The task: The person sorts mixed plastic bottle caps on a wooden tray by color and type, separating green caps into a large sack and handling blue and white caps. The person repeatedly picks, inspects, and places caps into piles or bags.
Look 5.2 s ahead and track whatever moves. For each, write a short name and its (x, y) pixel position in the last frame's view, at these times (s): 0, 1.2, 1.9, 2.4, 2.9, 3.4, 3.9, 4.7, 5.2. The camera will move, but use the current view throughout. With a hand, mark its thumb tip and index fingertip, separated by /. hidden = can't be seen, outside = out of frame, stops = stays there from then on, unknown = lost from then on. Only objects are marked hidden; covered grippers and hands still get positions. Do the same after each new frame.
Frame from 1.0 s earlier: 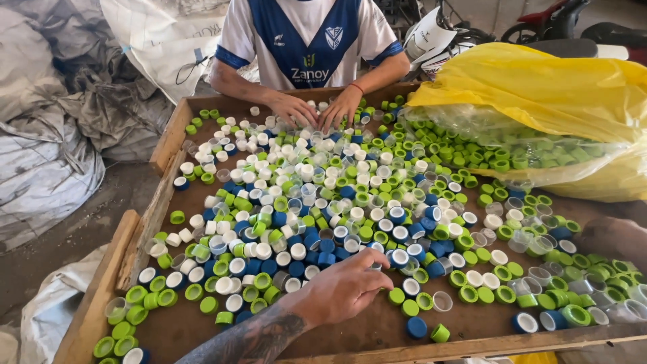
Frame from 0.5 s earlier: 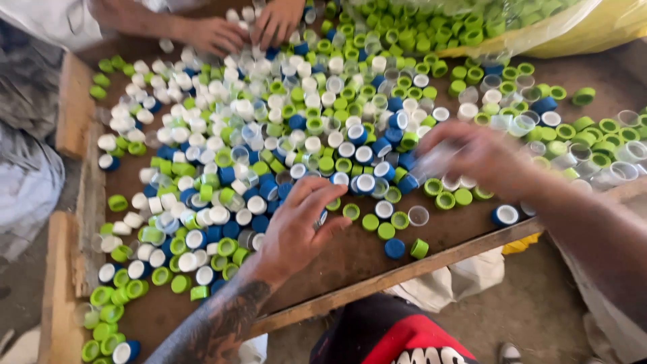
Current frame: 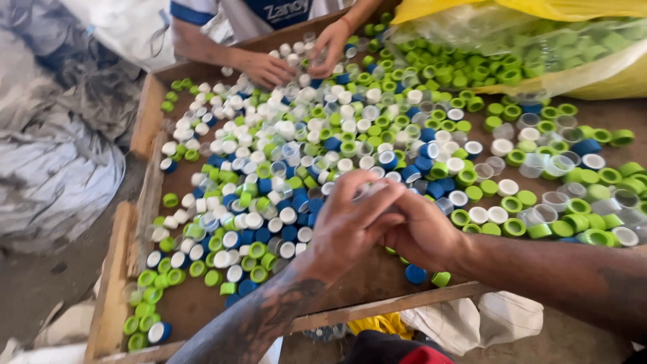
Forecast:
bunch of clear plastic caps: (372, 190) (417, 235) (437, 239) (473, 219) (474, 227) (470, 223) (464, 223) (455, 246) (463, 254)
left hand: (399, 215)/(397, 187) (440, 246)/(439, 226) (451, 238)/(445, 226) (488, 215)/(484, 204) (488, 219)/(487, 212) (485, 223)/(481, 210) (482, 224)/(476, 209) (465, 246)/(470, 231) (471, 254)/(480, 240)
right hand: (378, 192)/(359, 195) (418, 209)/(388, 187) (483, 211)/(425, 197) (503, 195)/(459, 199) (489, 204)/(440, 216) (523, 201)/(450, 213) (505, 206)/(453, 216) outside outside

